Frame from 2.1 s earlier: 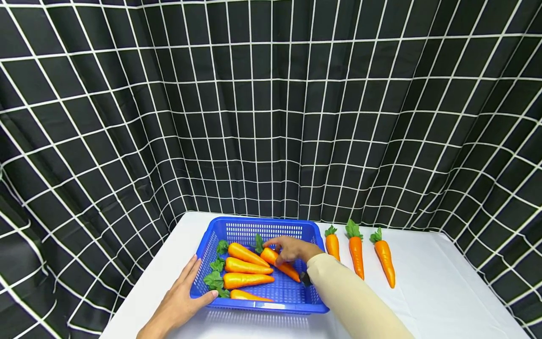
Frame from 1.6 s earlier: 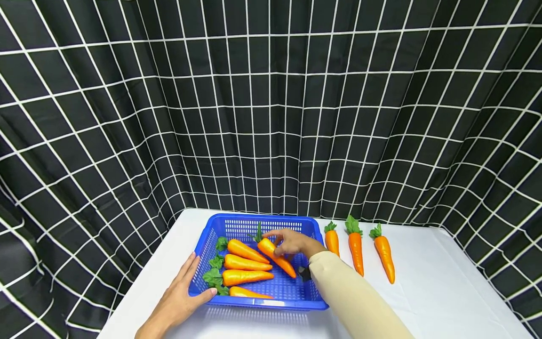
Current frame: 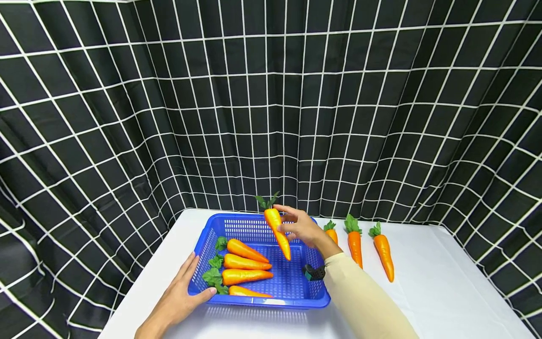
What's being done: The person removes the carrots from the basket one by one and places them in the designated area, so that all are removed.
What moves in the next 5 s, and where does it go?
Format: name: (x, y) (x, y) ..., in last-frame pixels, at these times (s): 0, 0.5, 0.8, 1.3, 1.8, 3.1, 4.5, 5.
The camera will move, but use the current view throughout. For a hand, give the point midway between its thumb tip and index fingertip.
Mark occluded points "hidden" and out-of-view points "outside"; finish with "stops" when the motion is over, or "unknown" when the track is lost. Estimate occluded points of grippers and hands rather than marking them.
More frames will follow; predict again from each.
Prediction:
orange carrot with green leaves: (278, 232) (284, 225) (292, 223) (309, 223) (336, 219) (391, 219) (409, 245) (409, 253)
right hand: (280, 218) (288, 208) (297, 205) (315, 204) (342, 201) (398, 203) (417, 231) (417, 240)

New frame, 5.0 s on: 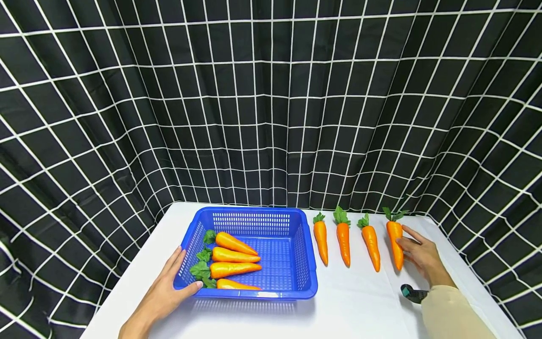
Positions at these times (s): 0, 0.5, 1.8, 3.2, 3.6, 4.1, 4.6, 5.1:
right hand: (403, 232) (403, 239) (405, 242) (372, 191) (331, 182) (283, 187) (253, 199) (237, 214)

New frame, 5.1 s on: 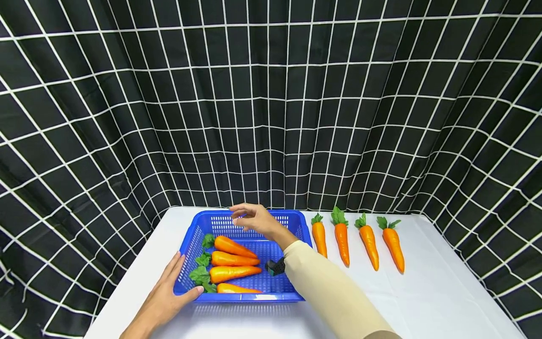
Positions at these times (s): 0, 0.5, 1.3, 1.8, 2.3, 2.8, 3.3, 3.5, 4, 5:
orange carrot with green leaves: (234, 248) (234, 248) (235, 247) (235, 250) (237, 252) (232, 242) (235, 224) (240, 221) (269, 217) (334, 248)
right hand: (236, 217) (230, 232) (228, 244) (232, 247) (235, 249) (232, 237) (237, 216) (245, 211) (278, 204) (344, 234)

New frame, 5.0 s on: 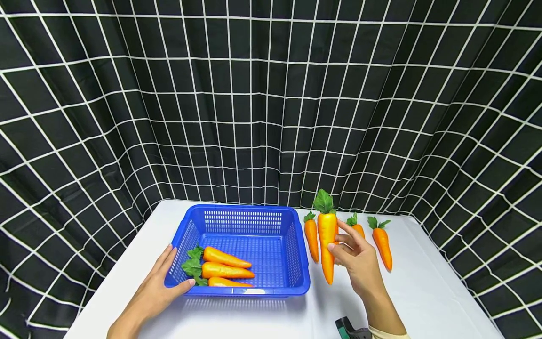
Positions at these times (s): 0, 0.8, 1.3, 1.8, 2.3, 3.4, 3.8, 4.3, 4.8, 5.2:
orange carrot with green leaves: (328, 245) (329, 274) (327, 284) (327, 292) (326, 297) (326, 299) (326, 302) (326, 303) (329, 276) (329, 276)
right hand: (338, 232) (338, 261) (337, 271) (336, 278) (334, 283) (334, 288) (334, 290) (334, 291) (338, 290) (346, 270)

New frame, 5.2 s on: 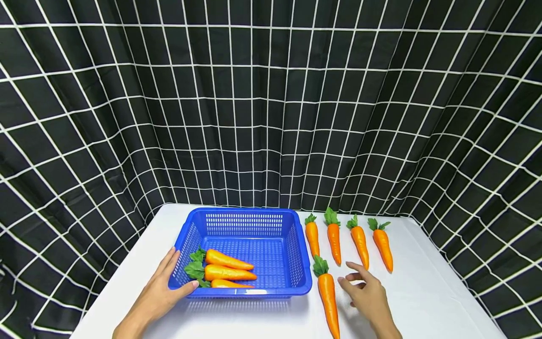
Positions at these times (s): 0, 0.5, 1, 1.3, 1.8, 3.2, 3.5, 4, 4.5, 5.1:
orange carrot with green leaves: (227, 260) (227, 260) (227, 260) (227, 260) (227, 260) (231, 263) (228, 262) (226, 257) (227, 239) (243, 233)
right hand: (347, 270) (318, 221) (253, 207) (228, 220) (216, 243) (225, 259) (227, 261) (226, 256) (229, 236) (248, 228)

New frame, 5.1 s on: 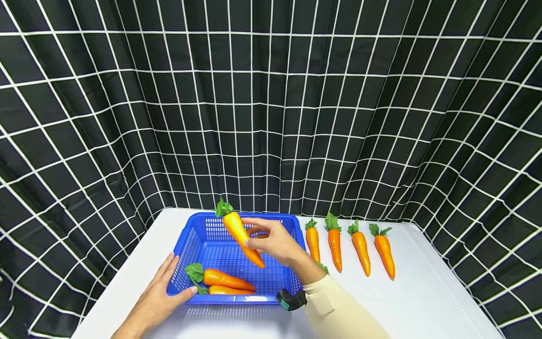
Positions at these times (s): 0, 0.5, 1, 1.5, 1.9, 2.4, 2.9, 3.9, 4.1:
orange carrot with green leaves: (242, 237) (260, 243) (279, 247) (306, 251) (331, 258) (354, 271) (365, 285) (356, 307) (356, 309)
right hand: (247, 232) (267, 235) (288, 238) (317, 243) (341, 250) (365, 264) (374, 277) (364, 302) (364, 302)

